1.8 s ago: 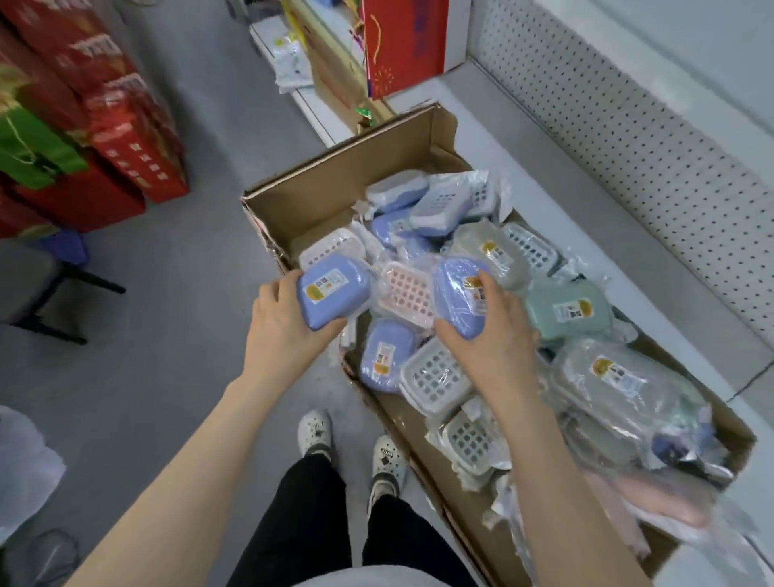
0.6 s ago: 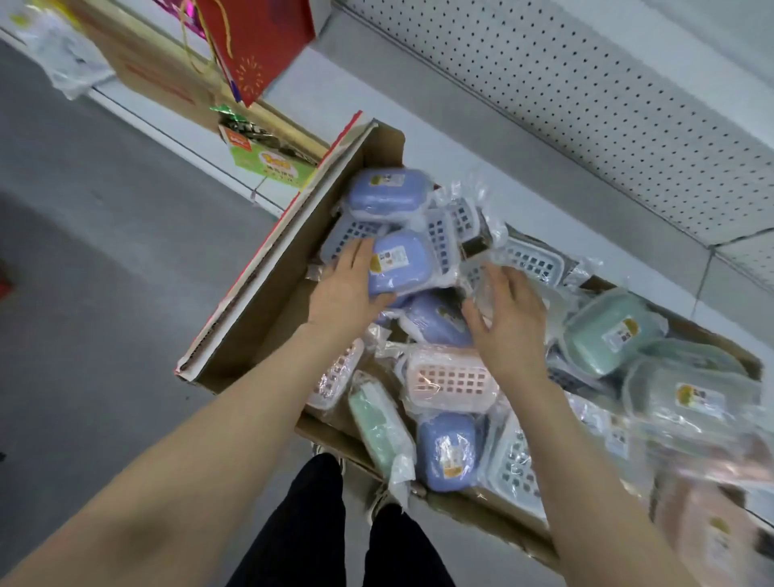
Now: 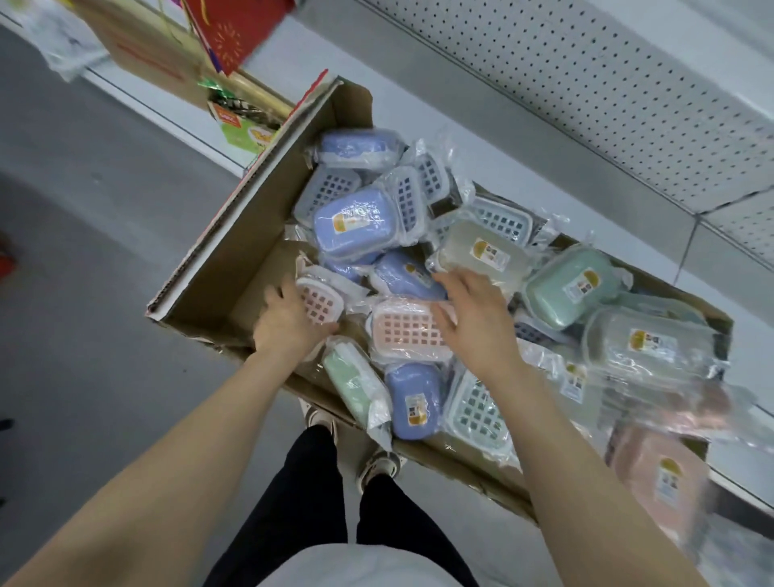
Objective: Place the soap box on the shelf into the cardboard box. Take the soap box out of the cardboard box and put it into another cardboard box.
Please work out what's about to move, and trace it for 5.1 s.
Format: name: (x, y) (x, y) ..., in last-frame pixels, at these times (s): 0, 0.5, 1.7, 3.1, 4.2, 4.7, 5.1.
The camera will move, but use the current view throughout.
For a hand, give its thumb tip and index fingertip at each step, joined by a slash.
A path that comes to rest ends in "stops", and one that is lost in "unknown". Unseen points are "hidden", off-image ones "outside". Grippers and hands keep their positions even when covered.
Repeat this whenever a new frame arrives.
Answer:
pink soap box: (316, 303) (389, 308) (528, 353) outside outside outside outside
pink soap box: (411, 330) (491, 294) (653, 389) outside outside outside outside
left hand: (338, 328)/(288, 278) (409, 336)/(358, 261) (500, 376)/(498, 294) outside outside outside outside
right hand: (437, 307)/(443, 276) (518, 317)/(526, 279) (616, 412)/(703, 383) outside outside outside outside

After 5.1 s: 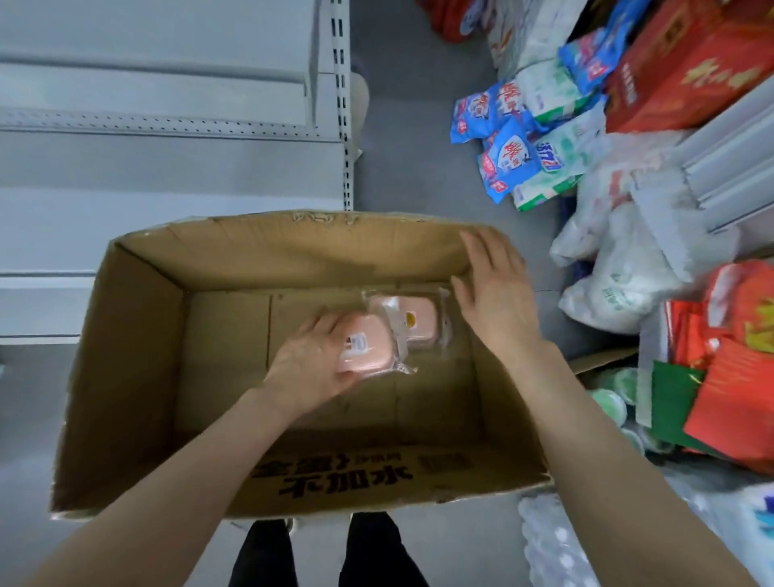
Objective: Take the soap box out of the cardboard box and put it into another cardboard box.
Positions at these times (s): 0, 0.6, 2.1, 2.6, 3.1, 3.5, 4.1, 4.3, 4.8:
pink soap box: (363, 344) (422, 314) hidden hidden hidden hidden hidden hidden hidden
pink soap box: (335, 73) (335, 73) (335, 73) (335, 73) (335, 73) outside outside outside outside
pink soap box: (394, 97) (394, 97) (394, 97) (394, 97) (394, 97) outside outside outside outside
left hand: (363, 373)/(359, 310) (411, 340)/(421, 278) outside outside outside outside outside outside outside
right hand: (458, 278)/(470, 234) (472, 254)/(484, 219) outside outside outside outside outside outside outside

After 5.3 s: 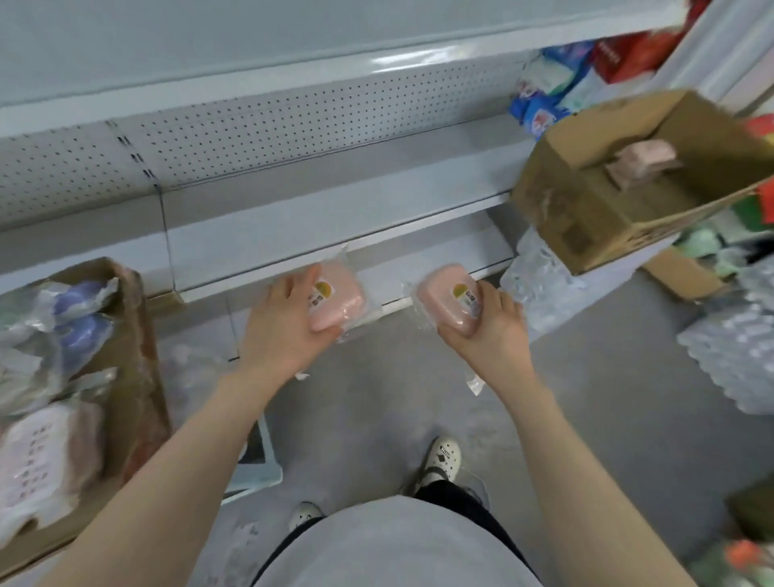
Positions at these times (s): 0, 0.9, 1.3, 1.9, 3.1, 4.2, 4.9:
pink soap box: (331, 295) (675, 141) (670, 124) (679, 137) (745, 86) hidden hidden
pink soap box: (451, 299) (730, 177) (713, 140) (648, 147) (663, 150) stops
left hand: (340, 328)/(315, 267) (656, 177)/(651, 125) (655, 157)/(639, 116) (664, 177)/(632, 150) (704, 113)/(692, 93) (507, 295)/(481, 279) (193, 450)/(146, 457)
right hand: (444, 327)/(477, 294) (726, 182)/(770, 167) (717, 143)/(747, 122) (672, 151)/(656, 126) (720, 100)/(712, 84) (517, 238)/(490, 223) (218, 382)/(174, 371)

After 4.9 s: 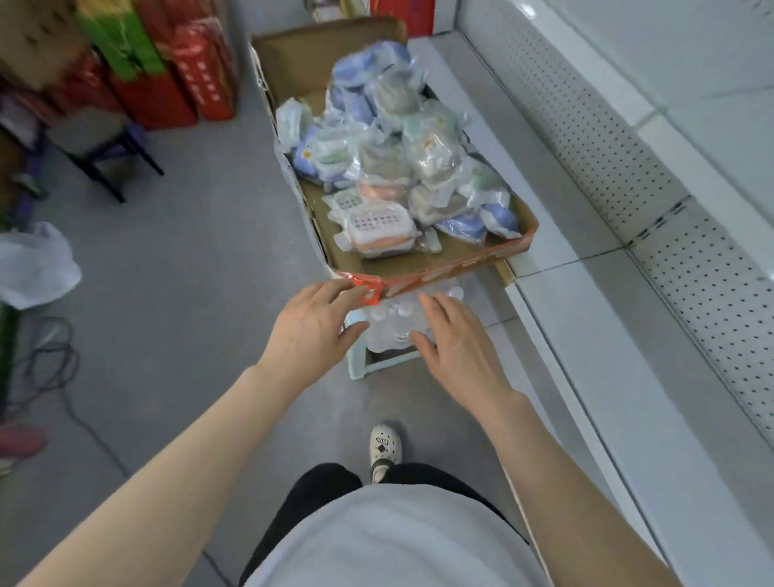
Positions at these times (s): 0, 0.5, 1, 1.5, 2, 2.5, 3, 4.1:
grey soap box: (383, 163) (383, 163) (395, 161) (398, 167) (409, 161) (500, 313) outside outside
grey soap box: (434, 155) (434, 155) (431, 148) (442, 146) (460, 186) (569, 419) outside outside
left hand: (361, 323)/(360, 290) (358, 207)/(365, 181) (384, 157)/(388, 139) (391, 169)/(395, 147) (390, 171)/(410, 129) (468, 331)/(521, 281) outside outside
right hand: (418, 334)/(428, 297) (415, 209)/(432, 176) (413, 168)/(454, 130) (422, 163)/(470, 137) (436, 198)/(497, 183) (520, 420)/(615, 456) outside outside

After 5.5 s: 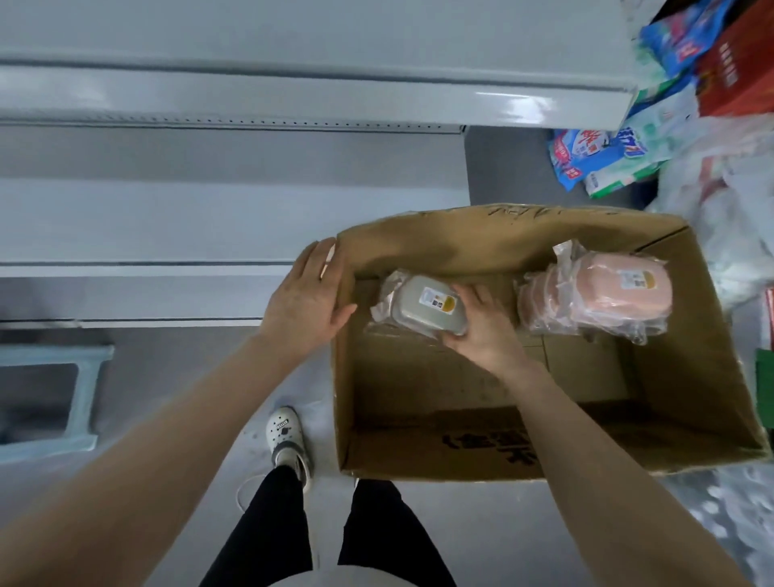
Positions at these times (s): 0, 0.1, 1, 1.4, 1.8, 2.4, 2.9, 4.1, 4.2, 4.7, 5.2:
grey soap box: (429, 305) (411, 301) (393, 301) stops
left hand: (351, 306)/(335, 247) (350, 304)/(332, 249) (309, 305)/(299, 268) (85, 364)/(64, 331) outside outside outside outside outside outside outside
right hand: (438, 337)/(451, 288) (422, 330)/(430, 279) (406, 291)/(407, 242) (175, 318)/(157, 271) outside outside outside outside outside outside outside

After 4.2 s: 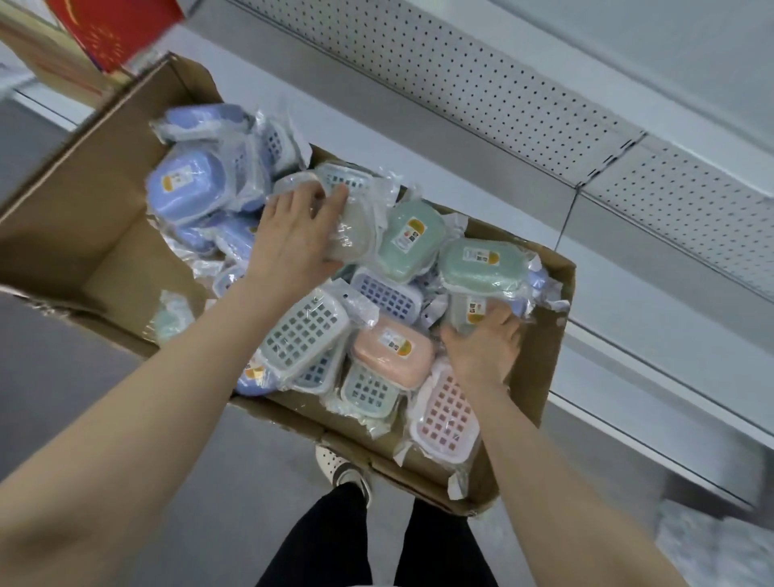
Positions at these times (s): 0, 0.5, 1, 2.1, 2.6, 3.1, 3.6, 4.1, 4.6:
grey soap box: (334, 224) (373, 325) (412, 341) outside outside outside outside outside outside
grey soap box: (473, 312) (448, 354) (511, 360) outside outside outside outside outside outside
left hand: (331, 260)/(335, 190) (370, 364)/(374, 294) (396, 378)/(401, 304) outside outside outside outside outside outside
right hand: (445, 328)/(496, 307) (437, 389)/(477, 332) (491, 397)/(547, 344) outside outside outside outside outside outside

